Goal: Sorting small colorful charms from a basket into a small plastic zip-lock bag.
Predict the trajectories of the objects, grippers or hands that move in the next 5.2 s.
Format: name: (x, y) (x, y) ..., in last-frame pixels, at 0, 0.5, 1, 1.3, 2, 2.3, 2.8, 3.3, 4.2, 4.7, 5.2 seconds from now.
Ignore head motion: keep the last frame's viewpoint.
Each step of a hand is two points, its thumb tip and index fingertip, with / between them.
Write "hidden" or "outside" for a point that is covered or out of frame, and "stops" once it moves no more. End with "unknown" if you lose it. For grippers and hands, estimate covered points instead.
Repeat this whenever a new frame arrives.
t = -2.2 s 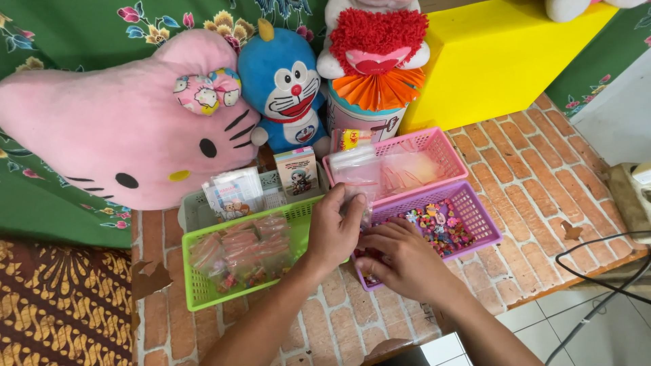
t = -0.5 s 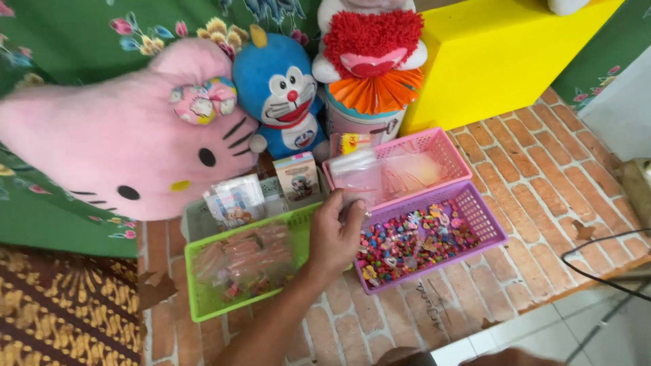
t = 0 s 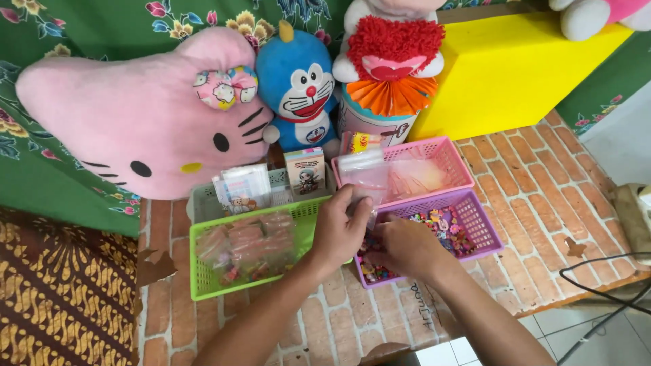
small clear zip-lock bag: (364, 206) (363, 209) (364, 203) (358, 196) (367, 201) (367, 200) (373, 209) (375, 210) (376, 212) stops
small blue charm: hidden hidden hidden (380, 195) (395, 194) (394, 194) (391, 195) (395, 199) (406, 193) (400, 194) (393, 195)
left hand: (369, 201)/(367, 209) (366, 201)/(369, 207) (363, 198)/(368, 201) (356, 188)/(362, 202) (361, 191)/(369, 199) (368, 195)/(370, 191) (371, 199)/(380, 194) (373, 199)/(383, 197) (375, 200)/(382, 199) (380, 205)/(391, 200) (388, 212)/(387, 215)
right hand: (367, 256)/(377, 243) (369, 248)/(374, 241) (385, 222)/(377, 213) (378, 204)/(371, 192) (393, 198)/(391, 191) (390, 199)/(389, 189) (390, 203)/(392, 197) (388, 204)/(399, 201) (404, 194)/(403, 188) (403, 196)/(398, 193) (391, 203)/(384, 197)

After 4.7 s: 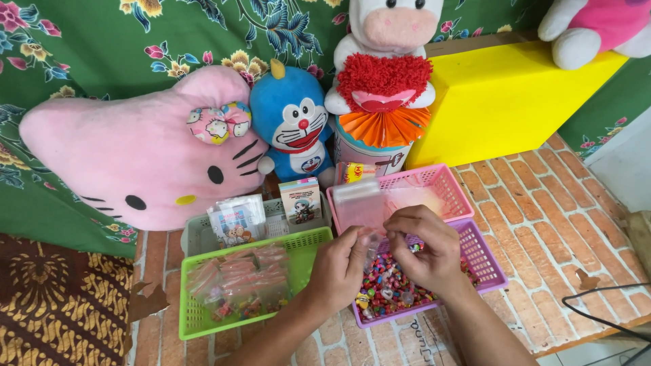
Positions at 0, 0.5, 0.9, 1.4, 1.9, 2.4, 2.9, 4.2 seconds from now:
small blue charm: (388, 228) (381, 229) (376, 230) (367, 233) (373, 236) hidden hidden hidden
left hand: (368, 240)/(381, 233) (376, 246)/(377, 249) (372, 242)/(374, 238) (366, 238)/(369, 241) (370, 242)/(376, 243) (371, 241)/(379, 232) (377, 244)/(380, 234) (367, 246)/(368, 240)
right hand: (391, 231)/(386, 227) (378, 238)/(371, 231) (381, 233)/(379, 226) (375, 243)/(370, 236) (373, 245)/(370, 232) (371, 252)/(361, 242) (374, 239)/(371, 238) (381, 295)/(385, 273)

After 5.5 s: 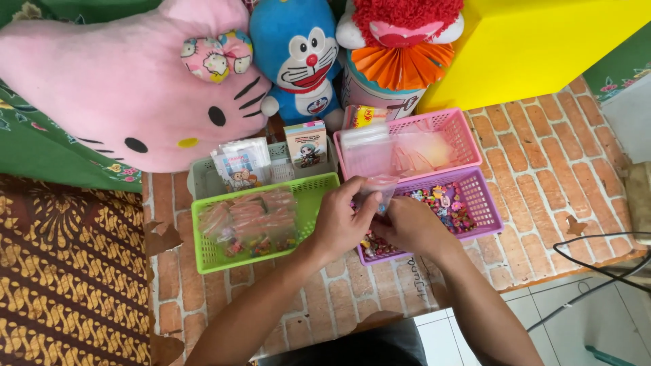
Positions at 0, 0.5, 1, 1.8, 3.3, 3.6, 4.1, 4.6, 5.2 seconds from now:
small blue charm: hidden hidden (389, 215) hidden hidden (397, 183) (391, 187) hidden hidden
right hand: (374, 231)/(383, 222) (384, 224)/(383, 213) (387, 223)/(386, 218) (395, 183)/(389, 177) (400, 185)/(393, 178) (399, 189)/(393, 179) (397, 191)/(390, 187) (390, 192)/(382, 189) (386, 199)/(378, 192)

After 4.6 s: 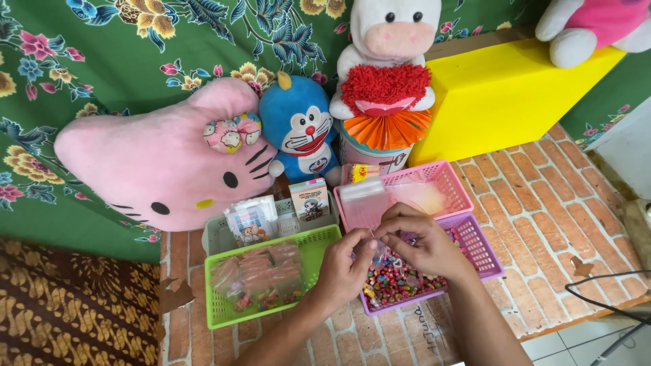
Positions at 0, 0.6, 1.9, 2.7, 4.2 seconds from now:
left hand: (377, 242)/(380, 245) (375, 242)/(380, 239) (379, 247)/(381, 233) (376, 253)/(377, 232) (377, 253)/(379, 240)
right hand: (381, 240)/(373, 237) (378, 247)/(370, 240) (384, 240)/(381, 214) (384, 245)/(384, 245) (384, 258)/(386, 250)

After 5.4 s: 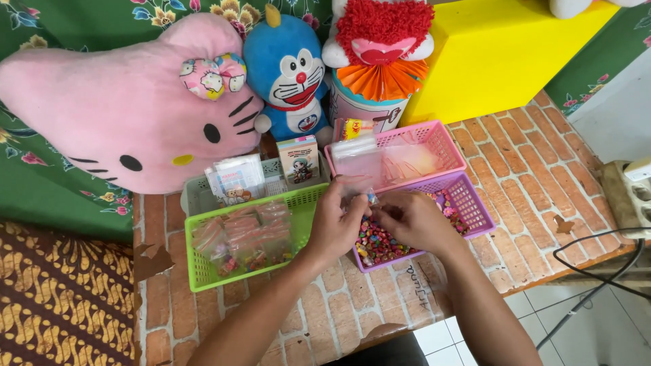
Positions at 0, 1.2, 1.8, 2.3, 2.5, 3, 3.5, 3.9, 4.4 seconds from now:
small clear zip-lock bag: (359, 191) (365, 193) (363, 194) (370, 195) (373, 197) (375, 201) (373, 200) (374, 194) (372, 193)
small yellow charm: hidden hidden (387, 180) (387, 178) (385, 179) (376, 189) hidden hidden hidden
left hand: (363, 199)/(367, 189) (362, 190)/(368, 187) (360, 184)/(369, 189) (364, 186)/(370, 212) (366, 189)/(369, 215) (370, 195)/(375, 212) (367, 189)/(377, 204) (364, 191)/(376, 189) (361, 191)/(367, 191)
right hand: (374, 218)/(373, 216) (390, 205)/(380, 199) (386, 185)/(381, 179) (388, 180)/(389, 174) (386, 181)/(387, 178) (379, 188)/(374, 186) (379, 191)/(371, 185) (385, 184)/(383, 189) (377, 192)/(378, 193)

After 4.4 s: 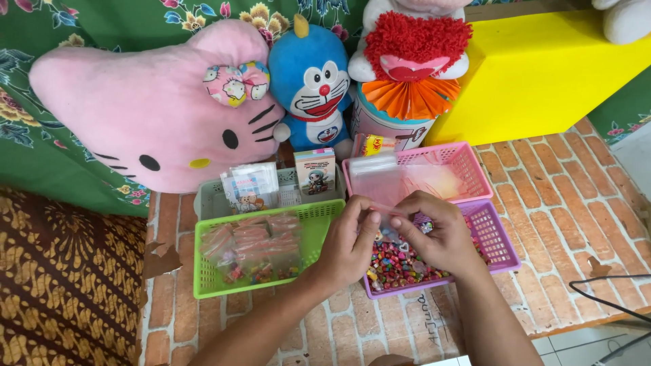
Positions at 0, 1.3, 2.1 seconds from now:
left hand: (374, 215)/(380, 215) (389, 226)/(385, 212) (390, 230)/(387, 216)

